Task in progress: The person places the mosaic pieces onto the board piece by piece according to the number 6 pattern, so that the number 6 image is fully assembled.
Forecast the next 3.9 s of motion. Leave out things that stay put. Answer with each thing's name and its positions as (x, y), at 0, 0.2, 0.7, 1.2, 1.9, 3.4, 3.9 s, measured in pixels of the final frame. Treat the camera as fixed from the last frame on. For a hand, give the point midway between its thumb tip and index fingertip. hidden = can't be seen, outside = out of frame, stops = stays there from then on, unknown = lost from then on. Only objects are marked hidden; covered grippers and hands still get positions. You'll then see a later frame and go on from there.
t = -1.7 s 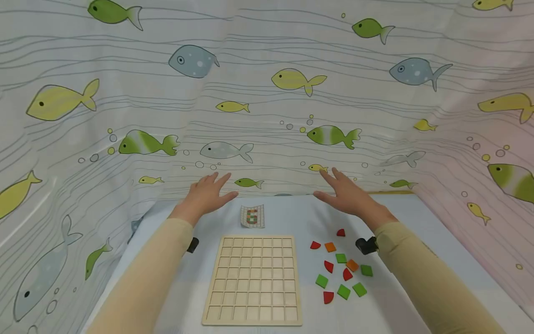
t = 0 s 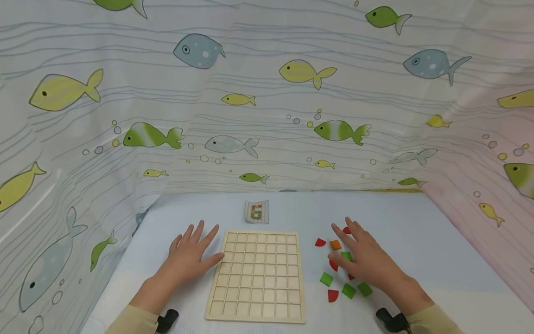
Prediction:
red quarter-circle mosaic piece: (332, 295) (332, 295) (332, 295) (332, 295) (330, 297) (329, 293) (315, 262)
left hand: (215, 241) (217, 253) (218, 282) (214, 293) (212, 294) (210, 299) (210, 300)
right hand: (327, 243) (325, 251) (325, 266) (325, 289) (324, 301) (322, 298) (309, 267)

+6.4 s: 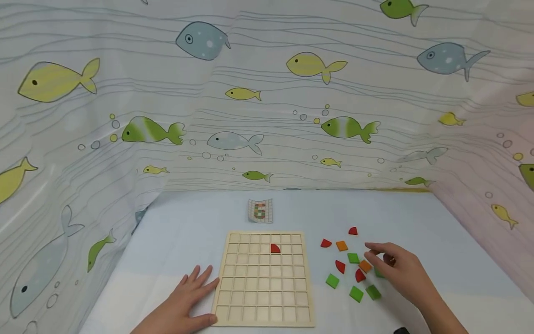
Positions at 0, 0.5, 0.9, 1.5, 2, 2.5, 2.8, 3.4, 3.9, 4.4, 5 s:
orange square mosaic piece: (365, 265) (365, 265) (365, 265) (365, 265) (365, 265) (366, 266) (363, 260) (322, 245) (293, 245) (276, 246) (268, 247)
right hand: (360, 250) (366, 261) (368, 262) (367, 267) (362, 271) (364, 272) (360, 267) (320, 250) (291, 249) (274, 248) (263, 250)

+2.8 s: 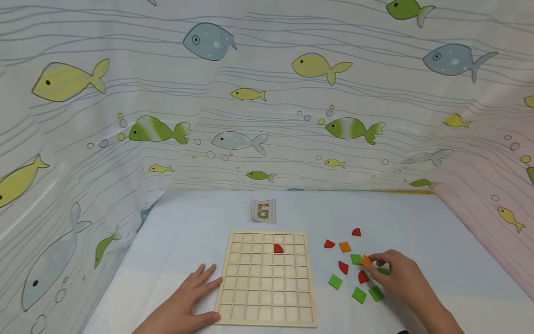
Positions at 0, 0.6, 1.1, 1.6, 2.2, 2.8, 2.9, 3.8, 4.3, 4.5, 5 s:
orange square mosaic piece: (366, 262) (326, 245) (296, 245) (279, 246) (271, 246) stops
right hand: (363, 268) (323, 250) (294, 249) (277, 248) (266, 250) (263, 251) (263, 251) (293, 246) (321, 251) (333, 253) (361, 266)

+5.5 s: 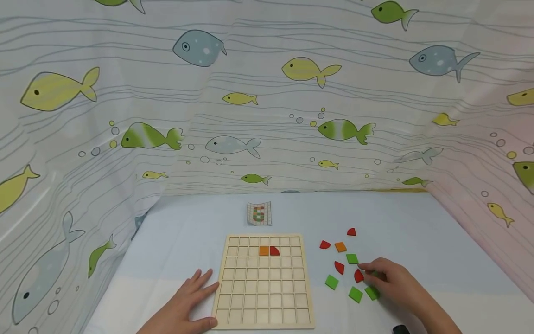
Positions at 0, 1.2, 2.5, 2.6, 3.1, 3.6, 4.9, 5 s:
red quarter-circle mosaic piece: (359, 276) (354, 272) (285, 246) (280, 246) (267, 246) (258, 247) (254, 251) (254, 252)
right hand: (357, 276) (351, 276) (282, 249) (278, 249) (264, 249) (255, 249) stops

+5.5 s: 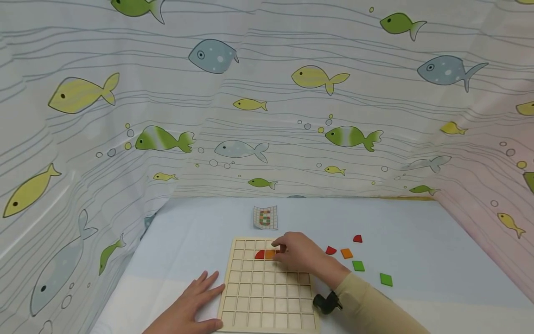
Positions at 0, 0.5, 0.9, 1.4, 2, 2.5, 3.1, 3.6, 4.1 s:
green square mosaic piece: hidden hidden (362, 303) (362, 303) (362, 303) (362, 303) (363, 300) (362, 295) (349, 286)
right hand: (267, 255) (286, 254) (307, 262) (328, 272) (349, 289) (353, 302) (356, 307) (355, 301) (343, 292)

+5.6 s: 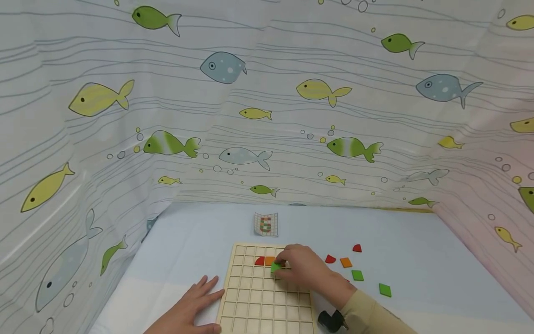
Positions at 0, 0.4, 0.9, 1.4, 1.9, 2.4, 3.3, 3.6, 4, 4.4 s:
green square mosaic piece: (275, 268) (266, 268) (259, 271) stops
right hand: (269, 272) (261, 271) (253, 273) (252, 278) (257, 278) (278, 270) (318, 260) (326, 259) (335, 261) (339, 264)

